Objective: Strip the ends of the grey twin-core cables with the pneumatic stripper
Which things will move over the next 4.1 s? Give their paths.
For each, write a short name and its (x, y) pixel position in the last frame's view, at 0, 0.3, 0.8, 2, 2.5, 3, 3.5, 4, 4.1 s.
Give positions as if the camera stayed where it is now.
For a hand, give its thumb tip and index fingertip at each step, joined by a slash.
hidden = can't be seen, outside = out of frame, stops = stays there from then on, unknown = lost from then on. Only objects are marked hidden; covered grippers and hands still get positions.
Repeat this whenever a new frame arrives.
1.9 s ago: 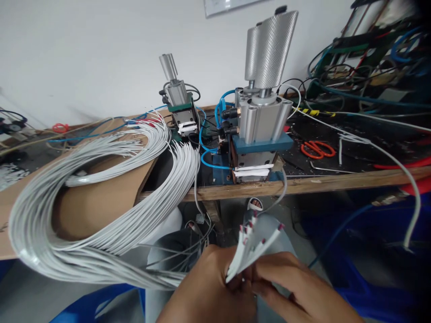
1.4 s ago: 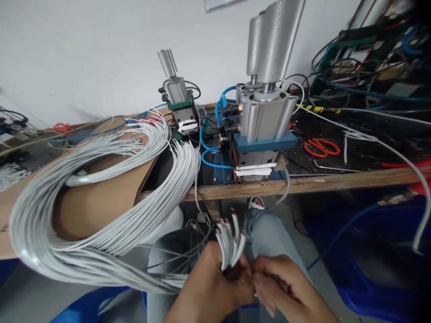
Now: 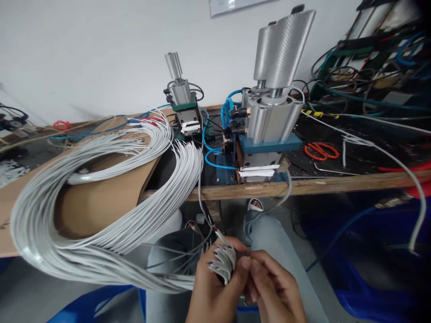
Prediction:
bundle of grey twin-core cables: (223, 262) (219, 258) (219, 256) (173, 181) (172, 185) (174, 187) (172, 192) (180, 191) (184, 193)
left hand: (248, 254)/(246, 255) (245, 252)/(246, 264) (245, 252)/(244, 257) (224, 170)/(226, 172) (227, 169)/(227, 172) (226, 174)/(226, 177) (225, 177)/(224, 179) (225, 180)/(232, 186) (227, 181)/(233, 187)
right hand: (250, 260)/(243, 274) (251, 259)/(242, 273) (249, 259)/(242, 275) (257, 189)/(251, 179) (255, 186)/(249, 178) (254, 185)/(249, 177) (255, 186)/(249, 178) (257, 189)/(249, 180) (257, 192)/(249, 182)

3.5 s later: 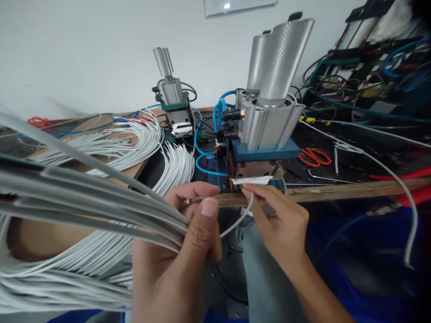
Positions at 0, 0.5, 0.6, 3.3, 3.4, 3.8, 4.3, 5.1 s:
bundle of grey twin-core cables: (145, 214) (160, 208) (166, 209) (232, 276) (219, 269) (217, 276) (203, 288) (208, 276)
left hand: (213, 192)/(213, 193) (215, 193)/(223, 200) (217, 195)/(224, 200) (238, 309)/(240, 311) (242, 303)/(240, 305) (245, 277)/(235, 285) (234, 275)/(230, 289) (236, 278)/(236, 283)

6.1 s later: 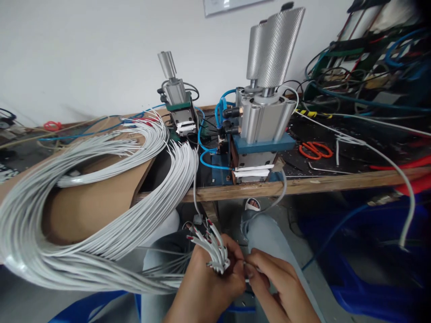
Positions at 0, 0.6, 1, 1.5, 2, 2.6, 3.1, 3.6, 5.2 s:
bundle of grey twin-core cables: (217, 254) (221, 252) (227, 256) (215, 260) (220, 258) (224, 255) (222, 254) (223, 254) (197, 191)
left hand: (237, 268)/(241, 265) (235, 274)/(239, 272) (246, 260)/(240, 272) (234, 254)/(232, 267) (240, 254)/(236, 258) (239, 248)/(240, 265) (239, 250)/(239, 263) (241, 248)/(241, 264) (224, 190)/(226, 194)

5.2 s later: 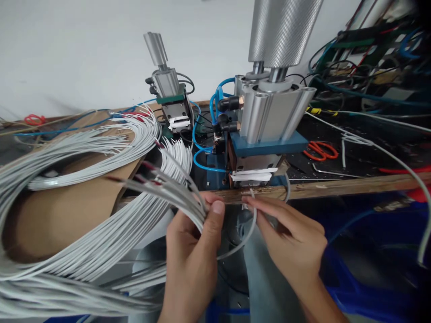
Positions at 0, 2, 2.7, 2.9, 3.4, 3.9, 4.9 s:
bundle of grey twin-core cables: (185, 202) (156, 219) (210, 239) (214, 246) (229, 273) (229, 280) (214, 290)
single grey twin-core cable: (251, 231) (245, 218) (254, 291) (260, 303) (239, 269) (239, 280) hidden
single grey twin-core cable: hidden hidden hidden hidden hidden (255, 283) (248, 307)
left hand: (219, 201)/(221, 204) (212, 197)/(214, 210) (250, 241)/(247, 245) (252, 251)/(247, 249) (245, 292)/(247, 283) (242, 300)/(250, 310) (244, 296)/(250, 305)
right hand: (255, 211)/(247, 203) (250, 192)/(242, 184) (256, 263)/(242, 268) (258, 276)/(248, 279) (252, 293)/(238, 278) (261, 278)/(250, 277) unknown

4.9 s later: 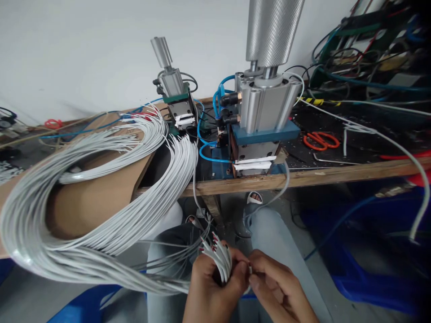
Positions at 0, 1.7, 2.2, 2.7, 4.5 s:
bundle of grey twin-core cables: (221, 259) (254, 293) (237, 289) (219, 271) (216, 232)
single grey twin-core cable: (250, 272) hidden hidden (244, 297) (254, 275)
left hand: (246, 264)/(251, 270) (250, 306)/(255, 307) (248, 302)/(242, 298) (245, 266)/(239, 271) (248, 233)/(243, 253)

